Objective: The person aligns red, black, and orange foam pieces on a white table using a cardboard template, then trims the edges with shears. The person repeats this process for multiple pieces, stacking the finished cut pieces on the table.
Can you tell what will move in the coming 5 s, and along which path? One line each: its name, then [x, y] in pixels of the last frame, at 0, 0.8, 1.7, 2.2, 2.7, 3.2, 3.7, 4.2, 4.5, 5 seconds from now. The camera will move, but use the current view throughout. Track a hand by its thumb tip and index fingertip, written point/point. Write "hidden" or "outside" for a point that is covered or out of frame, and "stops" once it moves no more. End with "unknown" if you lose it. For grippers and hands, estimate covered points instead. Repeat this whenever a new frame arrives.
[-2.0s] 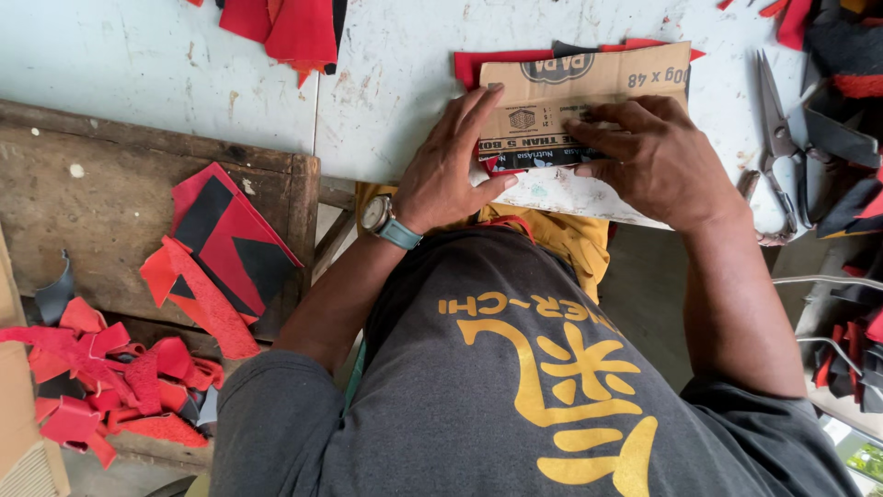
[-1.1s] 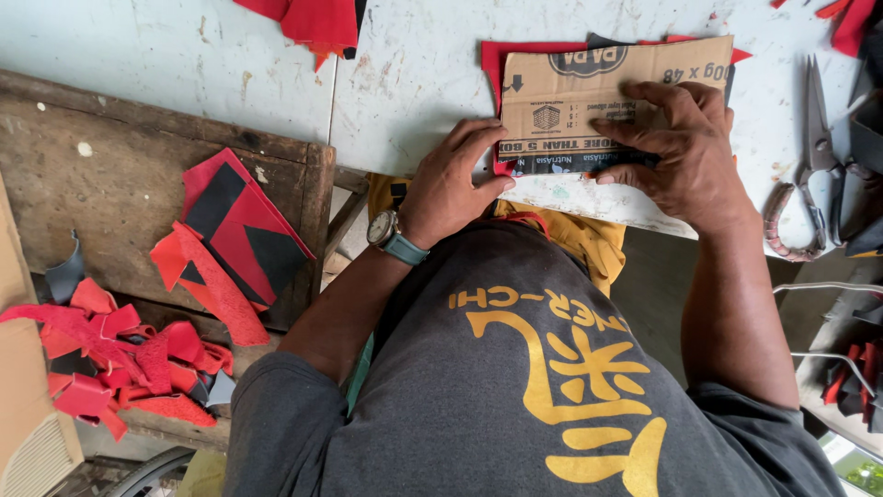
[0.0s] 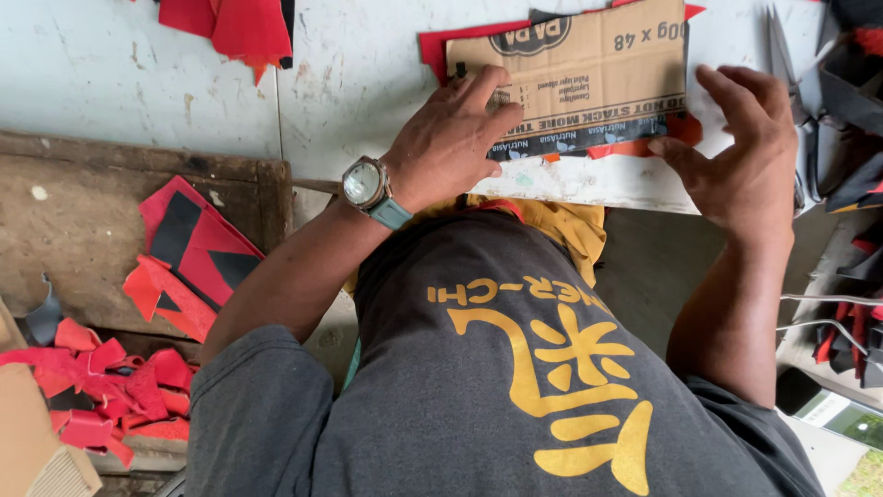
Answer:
printed cardboard template: [568, 80] [572, 30] [544, 108] [543, 99] [542, 102] [555, 103] [558, 105] [554, 129] [548, 127] [545, 115]
red-edged patchwork piece with black triangle and orange corner: [669, 134] [669, 134] [669, 134] [669, 134] [669, 134] [669, 134] [669, 134] [643, 181] [640, 177] [646, 156]
left hand: [497, 174]/[516, 118] [484, 129]/[488, 27] [447, 165]/[448, 77] [438, 172]/[443, 72] [436, 178]/[438, 87] [462, 161]/[454, 90] [513, 184]/[541, 136] [508, 212]/[537, 135] [505, 210]/[537, 134] [505, 198]/[535, 127]
right hand: [648, 150]/[698, 76] [592, 110]/[638, 45] [565, 178]/[607, 125] [564, 170]/[607, 117] [569, 171]/[598, 124] [581, 169]/[611, 128] [631, 178]/[672, 125] [624, 192]/[656, 173] [623, 190]/[654, 170] [607, 178]/[680, 138]

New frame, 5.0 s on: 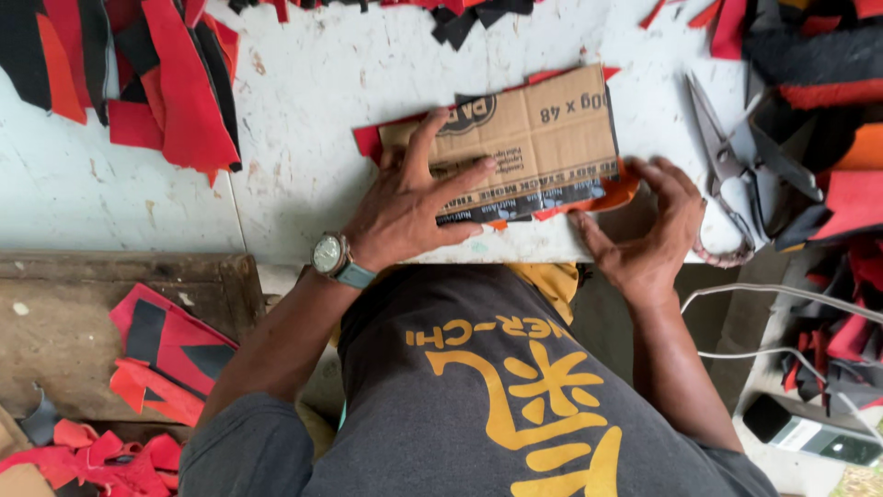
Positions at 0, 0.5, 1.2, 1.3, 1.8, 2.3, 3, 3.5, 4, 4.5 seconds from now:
printed cardboard template: [502, 150] [500, 138] [500, 149] [496, 148] [495, 149] [488, 144] [498, 144] [491, 163] [488, 171] [535, 146]
red-edged patchwork piece with black triangle and orange corner: [614, 191] [617, 167] [620, 183] [615, 190] [609, 197] [608, 145] [624, 163] [587, 242] stops
left hand: [471, 240]/[492, 166] [470, 233]/[491, 149] [477, 235]/[492, 156] [478, 237]/[495, 154] [477, 243]/[494, 160] [470, 194]/[507, 156] [497, 209]/[542, 155] [489, 234]/[532, 180] [484, 226]/[519, 184] [493, 179]/[470, 178]
right hand: [578, 211]/[649, 168] [587, 197]/[653, 154] [606, 211]/[648, 160] [601, 215]/[636, 173] [596, 210]/[627, 184] [595, 207]/[610, 163] [606, 208]/[630, 156] [607, 230]/[655, 193] [567, 272]/[574, 259] [535, 292]/[539, 276]

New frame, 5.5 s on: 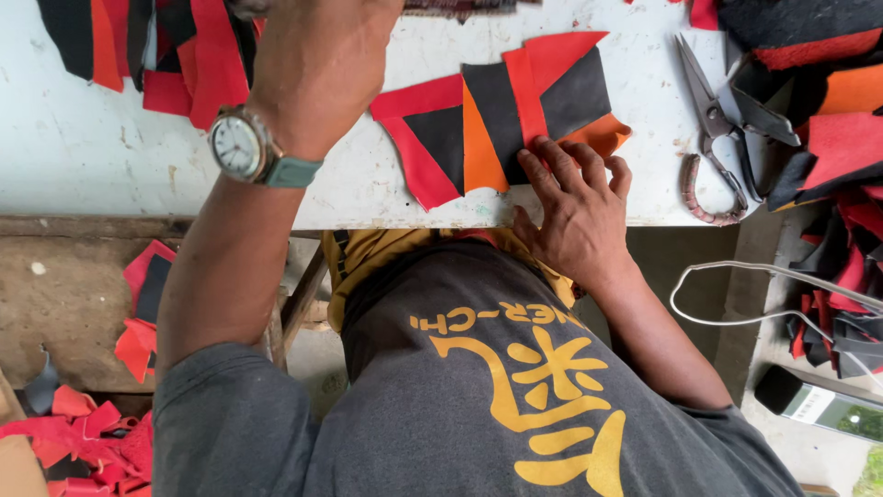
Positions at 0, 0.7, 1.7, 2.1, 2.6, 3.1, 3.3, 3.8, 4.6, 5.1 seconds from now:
printed cardboard template: [448, 7] [301, 84] [301, 84] [301, 84] [327, 86] [429, 105] [480, 115] [495, 110] [509, 109] [496, 116]
metal shears with wrapped handles: [713, 119] [713, 119] [699, 133] [702, 115] stops
red-edged patchwork piece with black triangle and orange corner: [566, 97] [565, 102] [567, 140] [556, 135] [561, 97] [561, 97] [561, 97] [614, 84] [606, 137] [582, 151]
left hand: [358, 13]/[380, 4] [498, 152]/[509, 135] [550, 103]/[589, 78] [580, 84]/[586, 69] [369, 109]/[349, 33] [472, 56]/[464, 29] [522, 73]/[513, 47] [527, 76]/[512, 49] [537, 79]/[522, 46] [419, 137]/[410, 80]
right hand: [518, 211]/[528, 152] [541, 234]/[546, 186] [696, 202]/[723, 161] [646, 180]/[661, 153] [632, 149]/[645, 124] [637, 165]/[653, 134] [607, 168]/[621, 133] [614, 165]/[629, 148] [607, 176]/[596, 135] [615, 179]/[598, 147]

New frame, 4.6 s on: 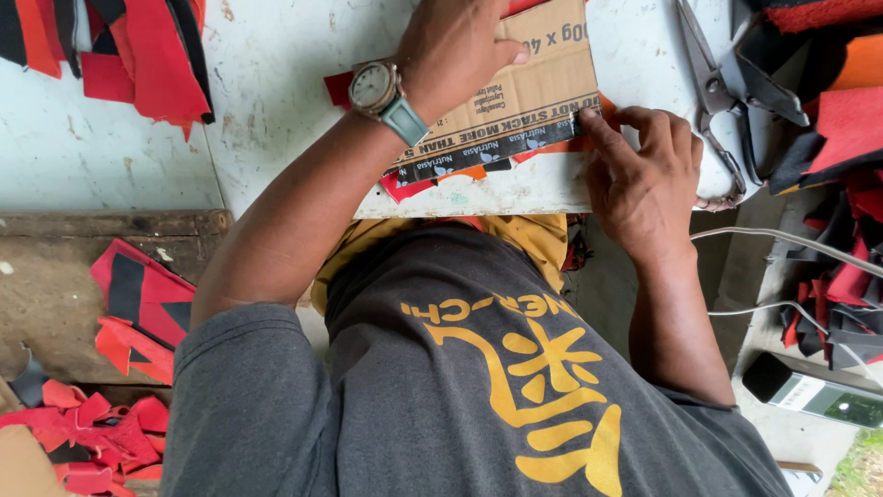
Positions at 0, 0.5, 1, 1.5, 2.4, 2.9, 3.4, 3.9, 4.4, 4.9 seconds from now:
printed cardboard template: [490, 90] [475, 98] [469, 100] [468, 99] [468, 97] [466, 83] [467, 82] [472, 92] [244, 114] [244, 114]
metal shears with wrapped handles: [713, 91] [713, 91] [713, 91] [713, 91] [713, 91] [713, 91] [713, 91] [713, 91] [713, 91] [687, 117]
red-edged patchwork piece with black triangle and orange corner: [596, 124] [573, 135] [573, 135] [573, 135] [573, 135] [573, 135] [573, 135] [573, 135] [555, 124] outside
left hand: [525, 50]/[506, 10] [394, 119]/[380, 54] [394, 141]/[378, 72] [388, 128]/[365, 66] [371, 144]/[364, 65] [364, 132]/[357, 50] [358, 125]/[345, 52] [375, 89]/[354, 64] [524, 77]/[603, 28] outside
right hand: [601, 162]/[589, 117] [610, 164]/[591, 130] [615, 157]/[594, 125] [613, 161]/[588, 127] [608, 157]/[581, 124] [602, 149]/[584, 110] [595, 148]/[577, 111] [592, 157]/[579, 113] [594, 135]/[623, 82] [674, 195]/[705, 156]

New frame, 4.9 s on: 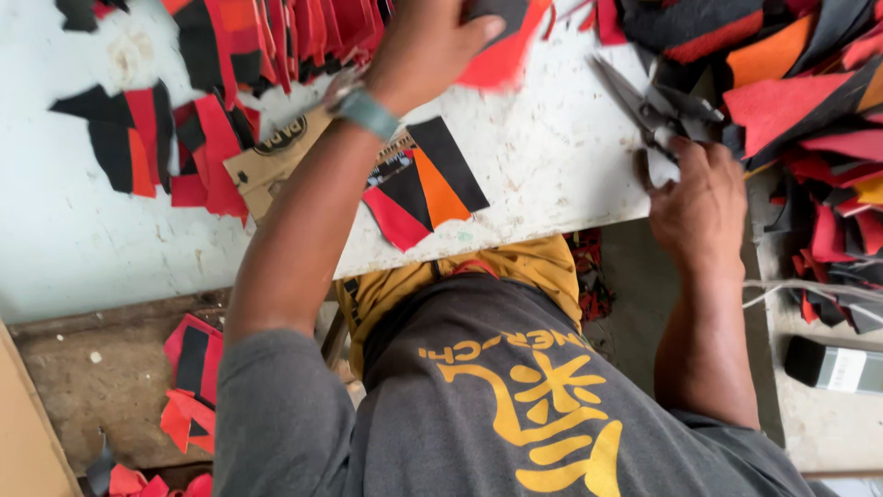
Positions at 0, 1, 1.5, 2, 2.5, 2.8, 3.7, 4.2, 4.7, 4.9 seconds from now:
metal shears with wrapped handles: [653, 124] [613, 118] [523, 140] [520, 144] [518, 143] [522, 141] [521, 138] [528, 133] stops
red-edged patchwork piece with black triangle and orange corner: [499, 34] [400, 61] [434, 74] [438, 94] [439, 99] [445, 100] [443, 103] [450, 109] stops
left hand: [500, 36]/outside [408, 78]/[401, 35] [426, 70]/[410, 50] [426, 81]/[416, 91] [423, 84]/[414, 103] [416, 81]/[403, 111] [422, 84]/[406, 110] [445, 103]/[429, 92] [445, 107]/[429, 98] [437, 105]/[431, 101]
right hand: [663, 186]/[677, 146] [541, 179]/[548, 189] [490, 182]/[502, 183] [487, 184]/[500, 183] [489, 182]/[501, 185] [489, 185]/[507, 187] [495, 173]/[505, 196] [494, 178]/[506, 181] [498, 175]/[510, 179] [498, 179]/[514, 181]

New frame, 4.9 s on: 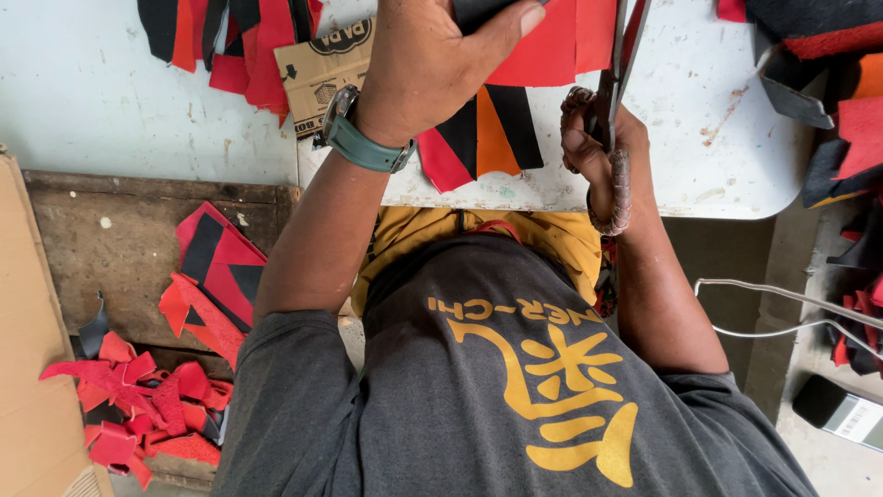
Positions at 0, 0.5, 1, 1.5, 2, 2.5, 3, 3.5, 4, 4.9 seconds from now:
metal shears with wrapped handles: [611, 90] [610, 93] [606, 93] [623, 102] [619, 103] [637, 95] [633, 100] [712, 82] [704, 74] [704, 74]
red-edged patchwork piece with black triangle and orange corner: [545, 19] [550, 18] [546, 16] [558, 35] [559, 36] [572, 70] [570, 70] [534, 54] [533, 55] [558, 99]
red and black patchwork piece with orange wedge: [477, 135] [477, 135] [477, 135] [477, 135] [477, 135] [477, 135] [477, 135] [477, 135] [477, 135] [457, 92]
left hand: [532, 11]/[525, 6] [546, 2]/[523, 13] [538, 13]/[524, 6] [553, 55]/outside [552, 58]/outside [560, 107]/[582, 14] [558, 111]/[580, 21] [525, 78]/outside [555, 32]/outside [467, 167]/[487, 134]
right hand: [562, 133]/[577, 140] [564, 128]/[572, 144] [566, 135]/[571, 147] [567, 120]/[570, 127] [571, 112]/[569, 145] [596, 117]/[588, 118] [584, 126]/[579, 142] [685, 135]/[728, 130] [560, 103]/[576, 32] [534, 145]/[578, 99]

